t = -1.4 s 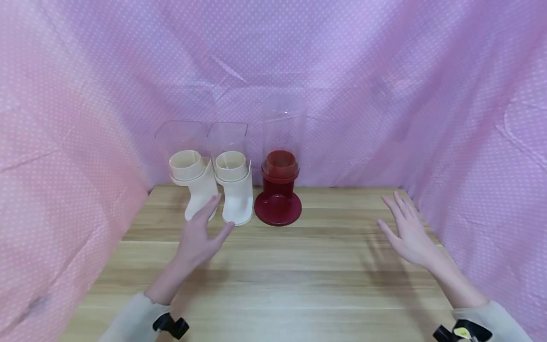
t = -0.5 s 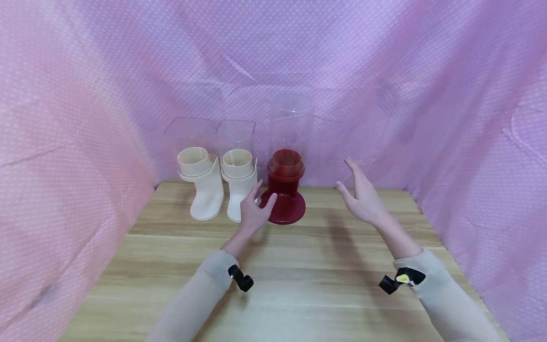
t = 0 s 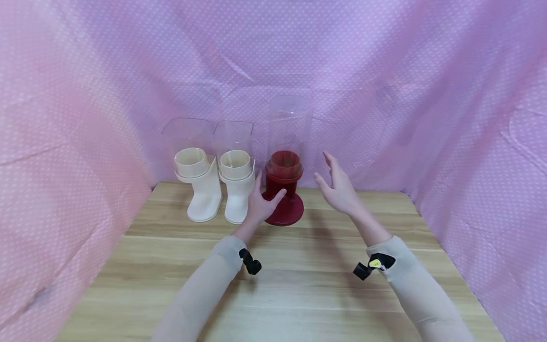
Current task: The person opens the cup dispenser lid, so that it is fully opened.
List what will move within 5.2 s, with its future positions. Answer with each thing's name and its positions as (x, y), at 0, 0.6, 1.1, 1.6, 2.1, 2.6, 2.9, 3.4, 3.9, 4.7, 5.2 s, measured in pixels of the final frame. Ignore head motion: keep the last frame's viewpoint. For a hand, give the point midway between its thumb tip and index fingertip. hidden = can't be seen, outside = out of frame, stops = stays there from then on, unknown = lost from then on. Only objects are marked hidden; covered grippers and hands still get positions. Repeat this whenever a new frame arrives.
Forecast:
dark red cup dispenser base: (283, 189) (283, 189) (283, 189) (289, 199) (291, 216) (293, 232) (293, 238) (293, 245) (290, 250) (287, 247) (288, 246)
clear cylindrical dispenser lid: (288, 134) (288, 134) (289, 136) (296, 141) (303, 153) (305, 168) (307, 172) (306, 181) (303, 188) stops
left hand: (270, 180) (279, 170) (281, 170) (287, 179) (289, 197) (290, 215) (291, 221) (290, 228) (287, 234) (281, 233) (276, 220)
right hand: (318, 162) (301, 152) (292, 152) (300, 158) (305, 173) (307, 191) (309, 197) (307, 206) (304, 212) (300, 213) (305, 208)

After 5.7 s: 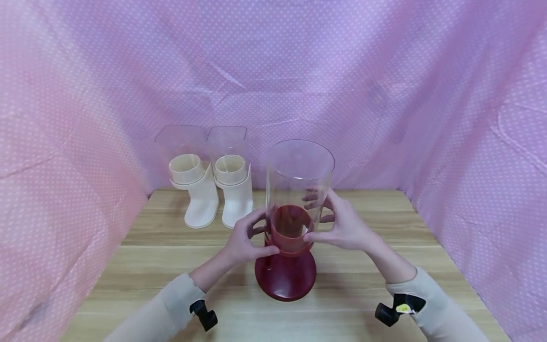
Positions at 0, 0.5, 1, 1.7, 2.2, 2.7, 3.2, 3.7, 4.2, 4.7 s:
left hand: (277, 231) (276, 236) (281, 234) (283, 236) (285, 233) (287, 237) stops

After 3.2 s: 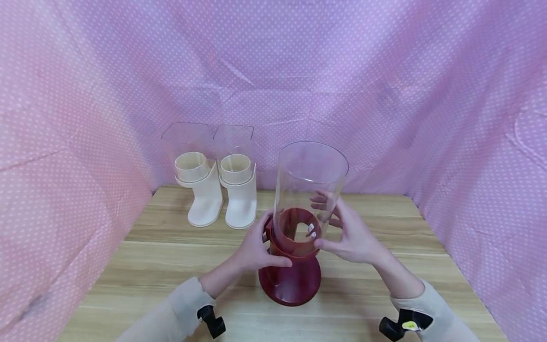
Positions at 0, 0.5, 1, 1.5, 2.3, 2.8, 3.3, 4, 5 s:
right hand: (311, 218) (310, 217) (306, 216) (307, 203) (304, 188) (302, 191) (303, 191) (312, 188) (309, 192)

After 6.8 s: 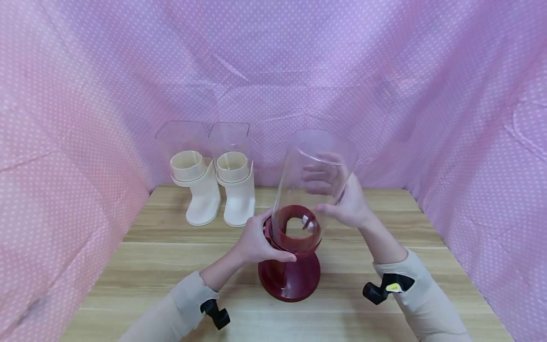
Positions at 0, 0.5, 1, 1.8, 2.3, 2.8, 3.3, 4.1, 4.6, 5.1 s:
clear cylindrical dispenser lid: (312, 186) (315, 181) (353, 154) (353, 143) (344, 150) (339, 163) (335, 173) (332, 183) stops
right hand: (312, 181) (320, 174) (353, 142) (352, 140) (342, 147) (339, 159) (335, 167) (333, 176) (333, 180) (332, 183)

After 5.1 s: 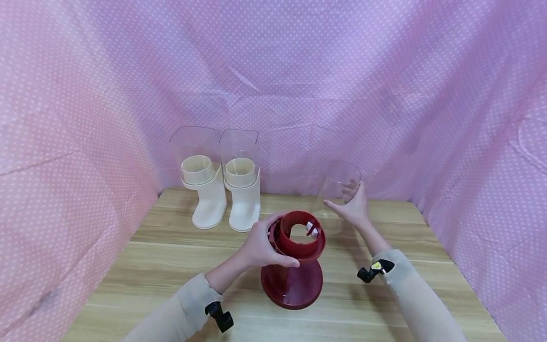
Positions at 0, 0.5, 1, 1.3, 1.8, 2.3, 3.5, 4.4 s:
left hand: (296, 240) (297, 240) (296, 239) (295, 237) (294, 235) (292, 224) (296, 223) (297, 223)
right hand: (338, 191) (337, 193) (344, 190) (356, 178) (343, 181) stops

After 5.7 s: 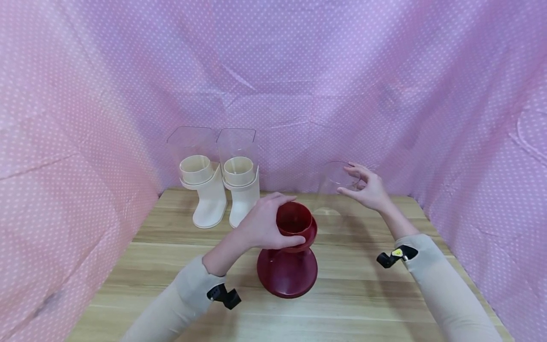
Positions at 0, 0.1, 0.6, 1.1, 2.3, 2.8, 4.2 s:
dark red cup dispenser base: (290, 249) (290, 249) (290, 229) (290, 209) (288, 200) stops
left hand: (298, 219) (299, 219) (298, 199) (297, 178) (273, 148) (220, 147) (223, 149)
right hand: (342, 180) (342, 180) (342, 181) (342, 179) (341, 165) (286, 143) (244, 149)

